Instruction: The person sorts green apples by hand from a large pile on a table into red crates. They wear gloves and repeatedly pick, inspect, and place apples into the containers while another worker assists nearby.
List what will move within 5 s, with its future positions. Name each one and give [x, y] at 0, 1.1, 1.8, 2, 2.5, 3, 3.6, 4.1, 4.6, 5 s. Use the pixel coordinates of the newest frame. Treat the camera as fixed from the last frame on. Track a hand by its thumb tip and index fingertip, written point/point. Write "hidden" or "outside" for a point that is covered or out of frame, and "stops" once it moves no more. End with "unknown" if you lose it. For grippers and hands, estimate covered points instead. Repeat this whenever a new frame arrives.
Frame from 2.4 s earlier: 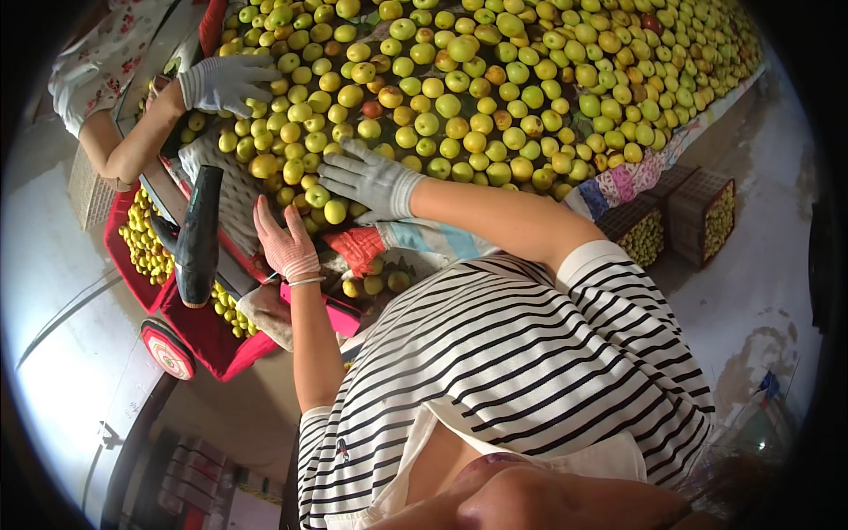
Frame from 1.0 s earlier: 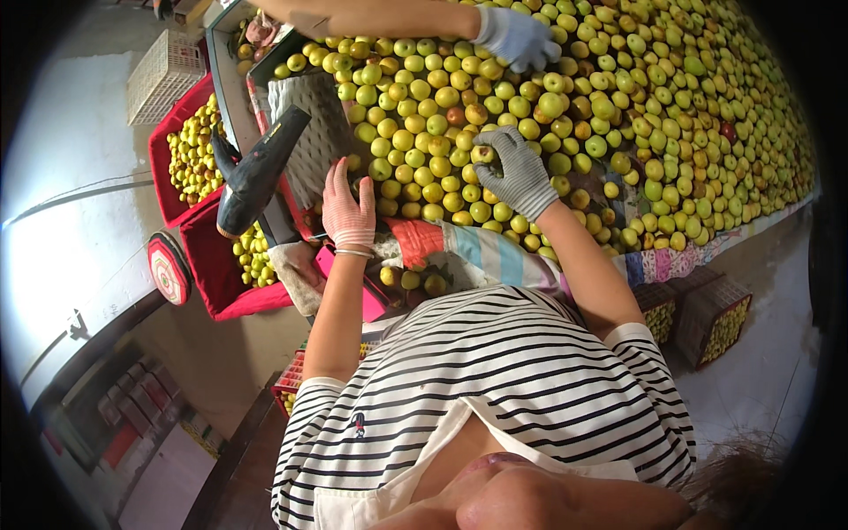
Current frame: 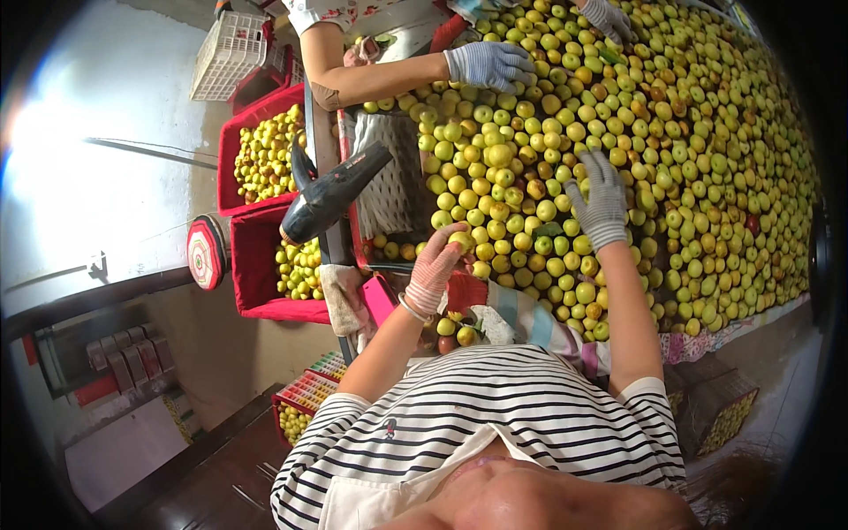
left hand: [456, 243]/[463, 227] [534, 239]/[536, 194] [465, 168]/[448, 139] [432, 186]/[407, 159] [419, 224]/[395, 200] [422, 227]/[403, 203] [416, 222]/[396, 200] [423, 220]/[401, 197] stops
right hand: [568, 182]/[582, 155] [573, 180]/[585, 160] [572, 179]/[585, 159] [568, 176]/[583, 154] [444, 224]/[453, 181] [512, 88]/[528, 61] [414, 214]/[416, 188] [661, 166]/[683, 151] [541, 163]/[559, 133] [463, 221]/[467, 185]

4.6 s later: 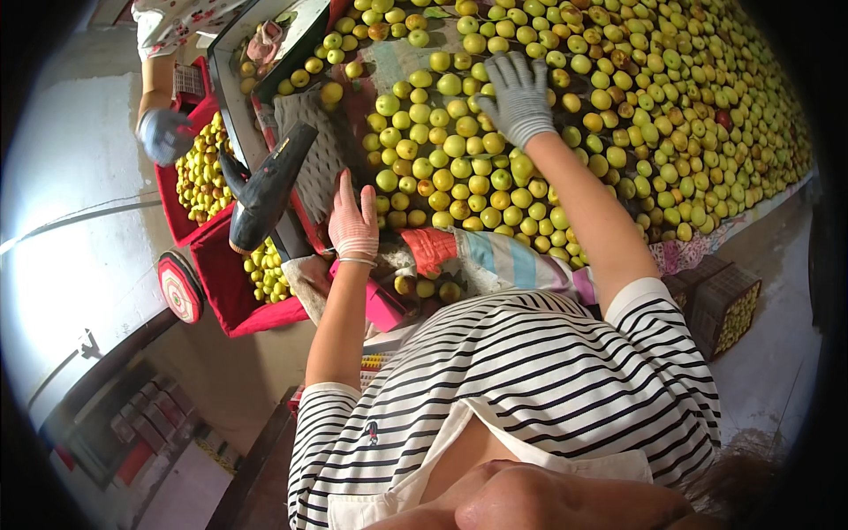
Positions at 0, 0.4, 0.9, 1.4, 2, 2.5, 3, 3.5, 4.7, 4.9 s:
right hand: [479, 93]/[491, 58] [410, 175]/[405, 137] [538, 246]/[522, 205] [438, 224]/[415, 185] [458, 126]/[452, 95] [448, 192]/[432, 160] [457, 208]/[441, 176] [625, 86]/[638, 68] [418, 208]/[406, 170] [450, 222]/[433, 201]

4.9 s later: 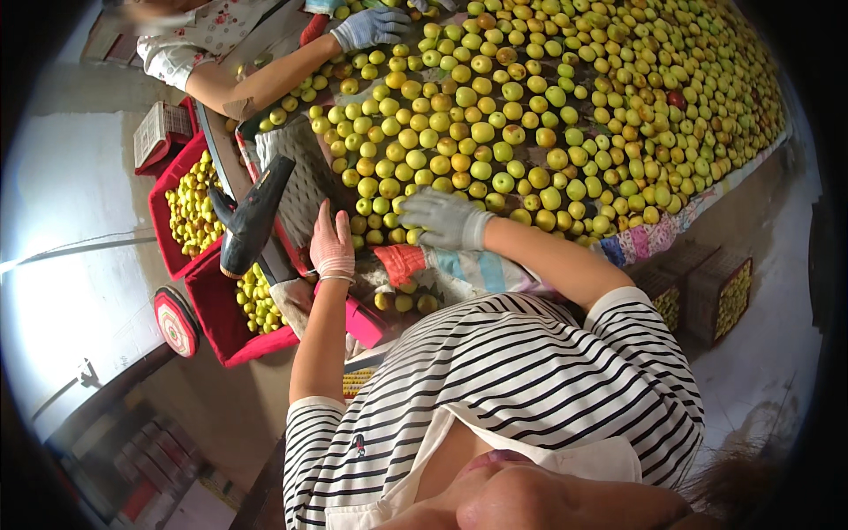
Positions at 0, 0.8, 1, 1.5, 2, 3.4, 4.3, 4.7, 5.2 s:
left hand: [343, 213]/[325, 202] [348, 212]/[342, 206] [344, 210]/[332, 202] [343, 208]/[329, 197] unknown
right hand: [422, 237]/[404, 220] [431, 160]/[439, 124] [419, 206]/[414, 165] [469, 234]/[444, 216] [417, 230]/[396, 197] [433, 195]/[437, 155] [656, 236]/[662, 213] [724, 181]/[728, 166] [730, 72]/[732, 62]

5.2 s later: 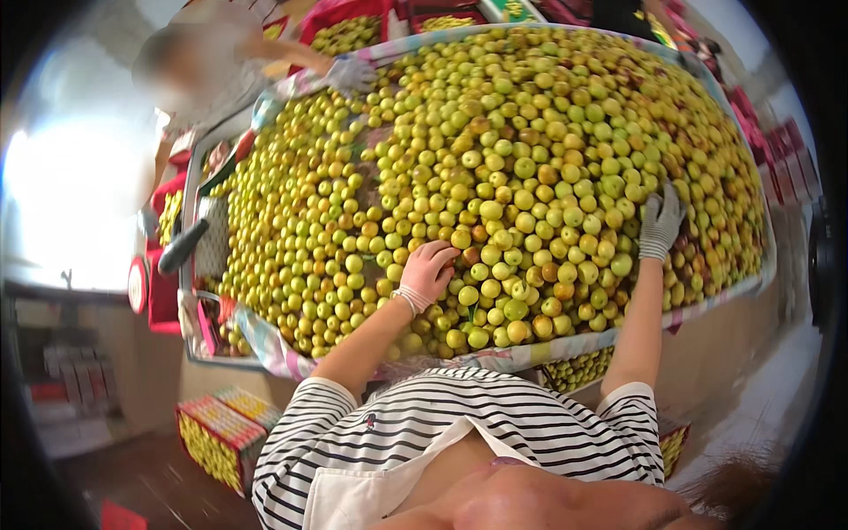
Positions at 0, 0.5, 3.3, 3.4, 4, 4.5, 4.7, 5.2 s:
dark red apple: [469, 256] hidden hidden hidden [229, 324] [237, 284] stops
left hand: [450, 269]/[456, 251] [376, 305]/[363, 289] [304, 307]/[308, 306] [305, 308]/[310, 308] [253, 299]/[267, 300] [261, 266]/[271, 265] [256, 268]/[267, 263] [259, 274]/[270, 266]
right hand: [653, 196]/[665, 182] [608, 116]/[607, 107] [380, 302]/[386, 273] [371, 306]/[375, 276] [343, 304]/[342, 286] [290, 285]/[293, 270] [291, 255]/[294, 250] [327, 254]/[345, 235]

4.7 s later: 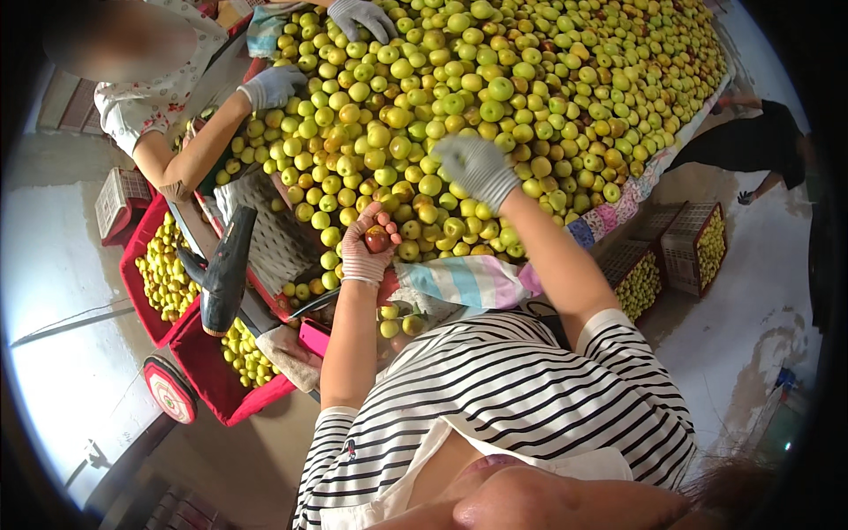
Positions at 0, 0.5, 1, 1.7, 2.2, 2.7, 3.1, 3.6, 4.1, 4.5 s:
dark red apple: [378, 240] [385, 240] [389, 246] [377, 248] [384, 245] [376, 246] [265, 382] [274, 368] hidden hidden
green apple: hidden [476, 131] [395, 207] [363, 225] [375, 221] [362, 222] [245, 377] hidden hidden hidden
green apple: hidden hidden hidden [393, 224] [398, 221] [385, 219] [256, 361] hidden hidden hidden
yellow-green apple with brown patch: hidden hidden hidden hidden [454, 152] [123, 269] hidden hidden hidden hidden
left hand: [365, 218]/[375, 205] [378, 221]/[385, 203] [371, 205]/[393, 201] [335, 209]/[375, 212] [347, 205]/[387, 203] [335, 213]/[363, 201] [230, 384]/[238, 362] [254, 374]/[261, 359] [329, 276]/[311, 258] [321, 223]/[300, 209]
right hand: [446, 153]/[436, 151] [470, 140]/[477, 113] [391, 223]/[385, 194] [472, 60]/[485, 40] [453, 158]/[447, 140] [192, 226]/[186, 200] [488, 100]/[485, 80] [469, 126]/[472, 92] [386, 159]/[388, 133] [426, 254]/[417, 208]

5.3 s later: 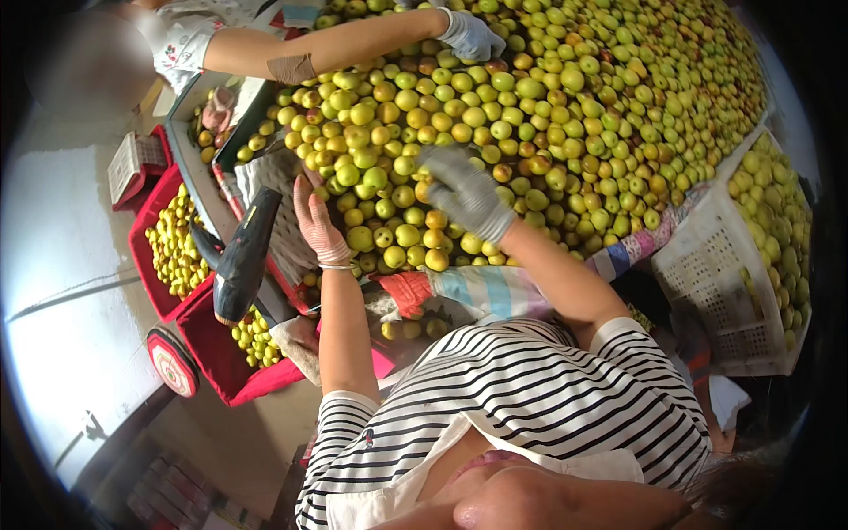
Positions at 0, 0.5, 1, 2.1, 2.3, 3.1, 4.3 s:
left hand: [313, 196]/[298, 179] [321, 174]/[298, 160] [312, 178]/[293, 163] [306, 178]/[293, 166] [307, 179]/[295, 165] [316, 178]/[300, 160] [325, 175]/[306, 159]
right hand: [431, 192]/[424, 161] [449, 178]/[449, 137] [436, 190]/[434, 155] [432, 193]/[428, 166] [431, 193]/[427, 167] [430, 202]/[419, 180] [415, 106]/[410, 74]

